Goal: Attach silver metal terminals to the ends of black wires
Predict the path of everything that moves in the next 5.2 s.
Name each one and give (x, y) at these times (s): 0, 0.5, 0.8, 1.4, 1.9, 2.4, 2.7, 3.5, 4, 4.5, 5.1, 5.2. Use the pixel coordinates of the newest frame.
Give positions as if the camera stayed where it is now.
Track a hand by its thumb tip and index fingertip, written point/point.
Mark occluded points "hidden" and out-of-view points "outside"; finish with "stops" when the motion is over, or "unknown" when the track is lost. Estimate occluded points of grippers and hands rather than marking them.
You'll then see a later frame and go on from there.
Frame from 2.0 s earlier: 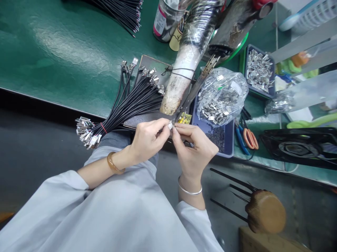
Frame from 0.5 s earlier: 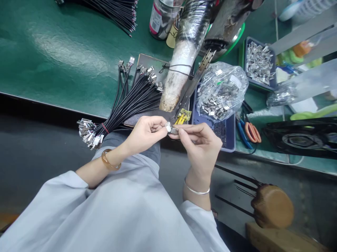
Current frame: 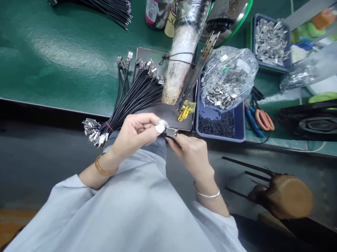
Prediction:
thin silver solder wire: hidden hidden (225, 120) (205, 123) (192, 124) hidden hidden hidden (180, 128) hidden hidden hidden
black wire: (150, 129) (158, 134) (161, 136) (168, 131) (161, 125) (162, 126) (163, 127) (158, 124) (160, 124) (162, 123) stops
silver metal terminal: (172, 132) (167, 133) (179, 135) hidden hidden hidden hidden hidden hidden hidden hidden hidden
silver metal terminal: hidden hidden hidden hidden (194, 120) (179, 120) (179, 123) (169, 120) (177, 125) (174, 121) stops
left hand: (170, 128)/(162, 134) (164, 135)/(169, 138) (175, 138)/(179, 140) (173, 131)/(175, 135) (179, 126)/(173, 125) (181, 128)/(176, 130) (179, 131)/(177, 133) (172, 125)/(169, 128) (182, 124)/(176, 130) (180, 127)/(175, 126) (176, 125)/(173, 124) (176, 125)/(173, 124)
right hand: (169, 137)/(167, 135) (170, 137)/(170, 140) (211, 139)/(211, 131) (208, 101)/(211, 104) (198, 122)/(198, 125) (181, 124)/(178, 125) (181, 126)/(178, 127) (189, 128)/(189, 128) (179, 133)/(177, 132) (188, 129)/(188, 129) stops

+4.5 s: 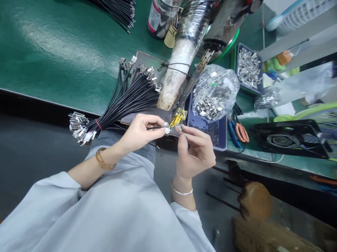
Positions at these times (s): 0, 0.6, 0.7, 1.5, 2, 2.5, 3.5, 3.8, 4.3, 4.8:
black wire: (155, 127) (156, 126) (156, 126) (156, 124) (156, 120) (156, 123) (152, 130) (150, 127) (156, 126) (156, 122)
silver metal terminal: (167, 126) (168, 126) (168, 126) (170, 121) (170, 118) (170, 121) (167, 130) (166, 126) (170, 126) (170, 120)
left hand: (173, 132)/(168, 131) (169, 131)/(166, 129) (169, 130)/(166, 129) (169, 125)/(167, 128) (169, 120)/(170, 124) (167, 123)/(169, 127) (167, 134)/(162, 137) (172, 129)/(164, 133) (168, 128)/(168, 132) (168, 122)/(169, 126)
right hand: (179, 135)/(180, 135) (180, 133)/(181, 135) (179, 133)/(180, 135) (173, 129)/(173, 131) (171, 124)/(169, 128) (170, 128)/(169, 133) (169, 114)/(171, 119) (167, 113)/(170, 120) (175, 132)/(175, 133) (173, 126)/(172, 132)

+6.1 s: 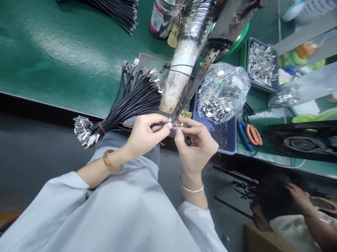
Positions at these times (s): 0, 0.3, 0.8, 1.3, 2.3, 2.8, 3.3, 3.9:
thin silver solder wire: (176, 124) (178, 124) (177, 124) (177, 124) (178, 123) hidden hidden (208, 120)
black wire: (158, 125) (159, 123) (160, 125) (159, 124) (157, 124) (158, 127) (154, 132) (157, 148)
silver metal terminal: (174, 123) (174, 122) (178, 125) (174, 123) (174, 122) (177, 126) (172, 131) (176, 159)
left hand: (169, 125)/(174, 129) (169, 122)/(175, 126) (170, 127)/(173, 128) (169, 125)/(173, 126) (170, 123)/(174, 128) (168, 128)/(172, 131) (173, 136)/(164, 138) (172, 157)/(165, 160)
right hand: (176, 128)/(176, 133) (175, 127)/(176, 131) (177, 130)/(178, 134) (176, 126)/(176, 133) (176, 126)/(175, 130) (177, 130)/(177, 134) (184, 138)/(183, 138) (202, 121)/(204, 125)

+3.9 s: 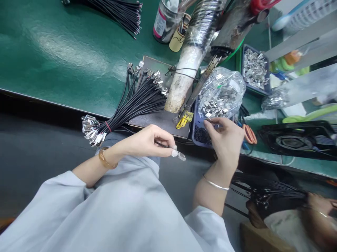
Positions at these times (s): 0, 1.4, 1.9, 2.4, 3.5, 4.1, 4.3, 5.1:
thin silver solder wire: (209, 120) hidden (190, 128) (181, 124) (224, 135) hidden hidden hidden
black wire: (162, 146) (166, 133) (162, 131) (165, 125) (165, 140) hidden hidden hidden
silver metal terminal: hidden (181, 126) (181, 130) (179, 123) (178, 143) hidden hidden hidden
left hand: (178, 154)/(170, 157) (170, 132)/(170, 139) (173, 131)/(176, 135) (173, 124)/(177, 127) (170, 139)/(174, 144) (158, 110)/(161, 110) (160, 119)/(165, 119) (168, 133)/(169, 136)
right hand: (203, 121)/(204, 125) (179, 128)/(176, 137) (192, 131)/(191, 126) (182, 129)/(182, 131) (239, 144)/(256, 143) (204, 118)/(207, 121) (200, 124)/(202, 128) (211, 121)/(212, 126)

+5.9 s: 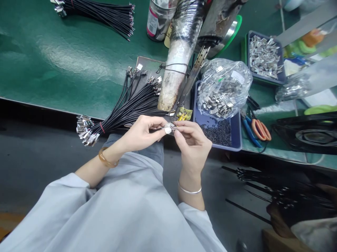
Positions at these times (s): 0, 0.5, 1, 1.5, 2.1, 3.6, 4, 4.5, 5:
thin silver solder wire: hidden hidden (175, 134) (178, 131) hidden (177, 121) (176, 121) (177, 121) (183, 121)
black wire: (156, 128) (155, 131) (155, 131) (155, 129) (157, 124) (158, 123) (157, 120) (159, 122) (160, 124)
silver metal terminal: (172, 127) (170, 128) (171, 132) (172, 130) (173, 122) (173, 120) (172, 117) (173, 118) (176, 124)
left hand: (177, 134)/(168, 136) (179, 138)/(166, 140) (168, 136)/(168, 138) (170, 133)/(168, 135) (170, 125)/(170, 129) (169, 123)/(173, 129) (170, 121)/(173, 127) (170, 123)/(174, 127) (170, 126)/(174, 131)
right hand: (174, 130)/(172, 131) (172, 132)/(170, 132) (178, 129)/(177, 131) (178, 134)/(177, 135) (178, 130)/(178, 132) (176, 125)/(177, 129) (176, 123)/(175, 129) (175, 123)/(175, 128) (176, 128)/(175, 134)

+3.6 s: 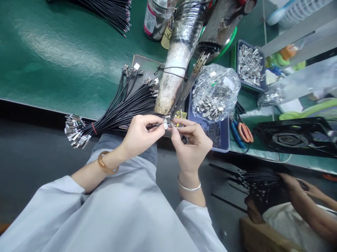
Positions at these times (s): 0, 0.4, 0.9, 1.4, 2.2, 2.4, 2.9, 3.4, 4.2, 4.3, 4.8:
thin silver solder wire: (173, 124) (172, 124) (173, 124) (180, 124) (192, 125) (191, 127) (189, 131) (187, 134) hidden hidden hidden
black wire: (154, 125) (154, 123) (155, 124) (156, 127) (151, 132) (152, 137) (156, 138) (154, 132) stops
silver metal terminal: (170, 122) (169, 120) (170, 121) (172, 127) (172, 130) (168, 133) (171, 136) hidden hidden hidden hidden
left hand: (166, 126)/(169, 132) (166, 124)/(169, 130) (166, 126)/(170, 130) (166, 129)/(170, 134) (167, 133)/(163, 141) (161, 137)/(167, 140) (161, 138)/(166, 141) (161, 132)/(157, 137) (161, 134)/(157, 138) (162, 135)/(158, 139) (165, 134)/(168, 135)
right hand: (172, 128)/(173, 132) (172, 126)/(171, 132) (172, 126)/(171, 131) (172, 131)/(172, 137) (180, 136)/(183, 134) (168, 136)/(166, 139) (200, 120)/(205, 126) (186, 131)/(188, 133) (169, 128)/(168, 137) (170, 127)/(169, 136) (190, 136)/(190, 128)

